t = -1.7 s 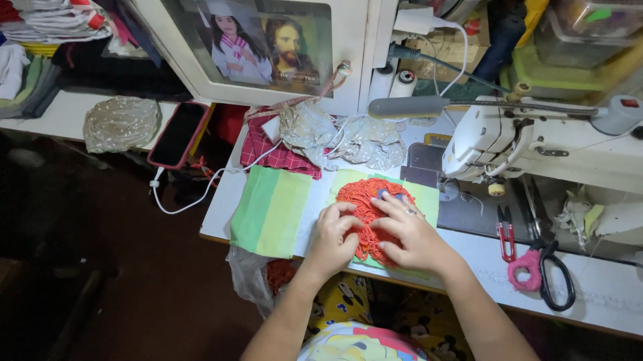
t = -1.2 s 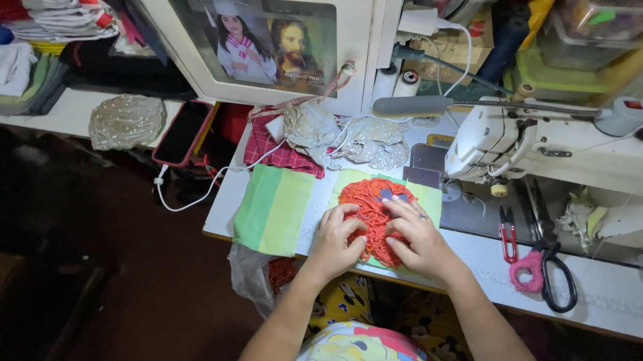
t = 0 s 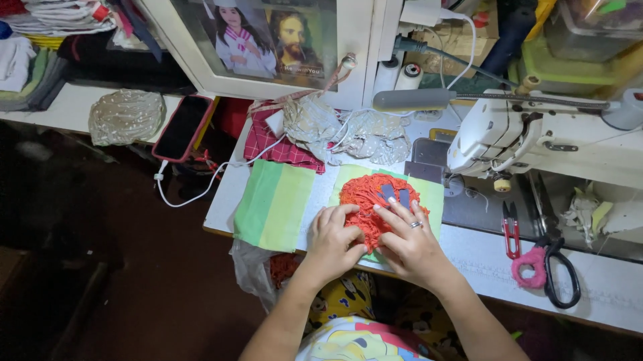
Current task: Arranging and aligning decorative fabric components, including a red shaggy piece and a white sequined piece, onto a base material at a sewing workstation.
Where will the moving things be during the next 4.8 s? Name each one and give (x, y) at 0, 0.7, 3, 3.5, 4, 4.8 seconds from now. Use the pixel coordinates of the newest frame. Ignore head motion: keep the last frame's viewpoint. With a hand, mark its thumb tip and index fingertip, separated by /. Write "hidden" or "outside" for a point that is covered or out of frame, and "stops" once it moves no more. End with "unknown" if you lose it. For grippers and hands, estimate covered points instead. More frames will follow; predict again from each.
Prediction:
left hand: (365, 249)/(360, 243) (360, 239)/(356, 234) (366, 224)/(361, 224) (368, 229)/(360, 228) (389, 228)/(376, 198) (363, 209)/(360, 192)
right hand: (377, 249)/(384, 245) (379, 249)/(371, 230) unknown

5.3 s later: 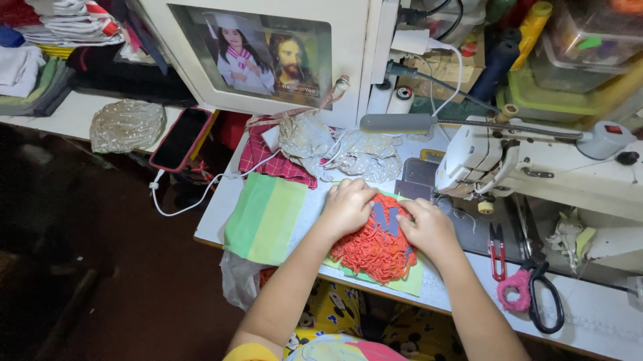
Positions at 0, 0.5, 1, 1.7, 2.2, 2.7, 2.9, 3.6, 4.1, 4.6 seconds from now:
left hand: (373, 205)/(377, 192) (371, 201)/(383, 197) (352, 230)/(350, 209) (344, 211)/(350, 195) (342, 209)/(351, 192) (352, 221)/(356, 204) (364, 236)/(369, 215) (361, 252)/(361, 243) (359, 252)/(357, 245) (358, 254)/(355, 246)
right hand: (399, 220)/(398, 205) (401, 218)/(401, 213) (373, 229)/(365, 213) (387, 217)/(379, 200) (417, 211)/(411, 202) (410, 226)/(402, 215) (407, 236)/(402, 215) (410, 237)/(407, 224) (412, 223)/(408, 214) (404, 209)/(397, 202)

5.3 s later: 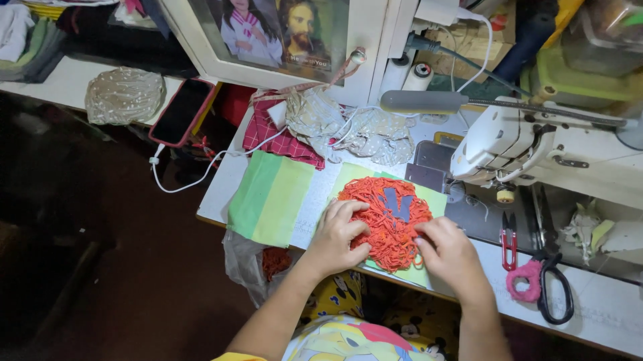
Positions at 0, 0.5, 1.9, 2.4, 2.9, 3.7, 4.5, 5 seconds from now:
left hand: (366, 243)/(364, 238) (367, 245)/(368, 238) (371, 253)/(367, 254) (379, 262)/(387, 251) (384, 259)/(391, 251) (385, 253)/(389, 228) (338, 250)/(342, 247) (352, 247)/(347, 244)
right hand: (418, 241)/(415, 230) (388, 244)/(388, 235) (413, 251)/(417, 249) (424, 257)/(424, 241) (420, 247)/(411, 237) (428, 233)/(429, 208) (348, 266)/(361, 219) (362, 248)/(362, 220)

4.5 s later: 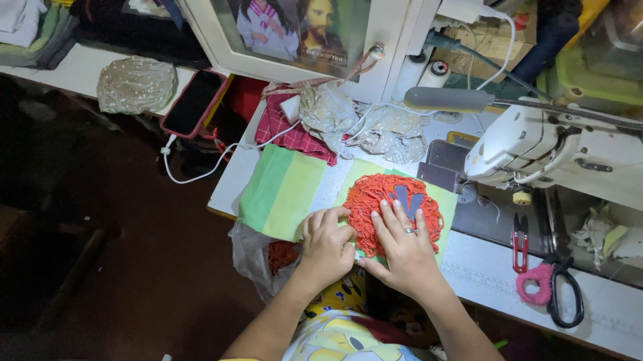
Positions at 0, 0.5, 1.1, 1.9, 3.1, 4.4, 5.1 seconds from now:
left hand: (348, 245)/(352, 242) (362, 242)/(357, 239) (376, 230)/(370, 217) (341, 202)/(343, 185) (435, 277)/(440, 236) (428, 261)/(418, 253) (431, 266)/(435, 244)
right hand: (358, 261)/(372, 215) (373, 244)/(373, 215) (375, 222)/(380, 189) (355, 223)/(351, 195) (443, 191)/(419, 164) (448, 228)/(443, 220) (430, 272)/(426, 259)

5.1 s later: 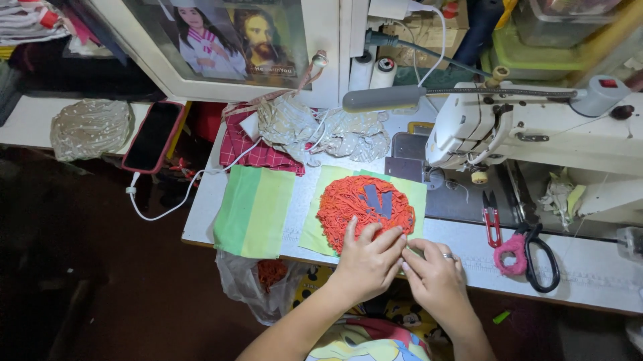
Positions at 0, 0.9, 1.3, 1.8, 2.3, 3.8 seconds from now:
left hand: (404, 259)/(404, 236) (382, 262)/(369, 263) (388, 289)/(388, 271) (384, 289)/(383, 278) (383, 286)/(383, 273) (302, 226)/(312, 196)
right hand: (407, 264)/(402, 252) (393, 255)/(397, 237) (387, 263)/(396, 236) (377, 265)/(390, 244) (379, 247)/(383, 247) (408, 198)/(391, 175)

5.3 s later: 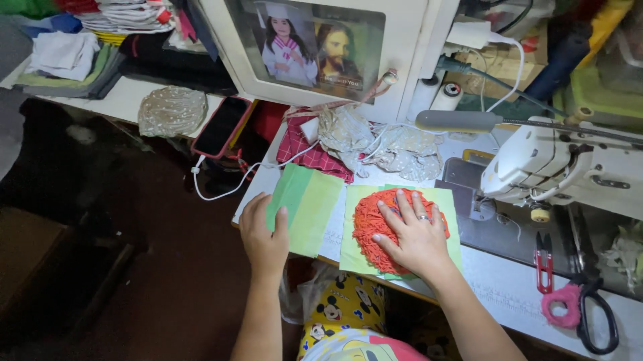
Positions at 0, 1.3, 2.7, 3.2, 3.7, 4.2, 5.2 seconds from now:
white sequined fabric piece: (344, 132) (351, 131) (403, 218) (410, 227) (390, 242) (349, 270) (399, 245)
left hand: (279, 209)/(268, 197) (339, 139)/(348, 135) (364, 200)/(364, 178) (358, 198)/(355, 202) (343, 210)/(337, 217) (338, 215)/(337, 210) (409, 194)/(397, 191)
right hand: (376, 237)/(380, 206) (384, 239)/(395, 208) (433, 212)/(428, 209) (464, 216)/(464, 215) (446, 251)/(443, 246) (387, 304)/(386, 302) (441, 277)/(452, 259)

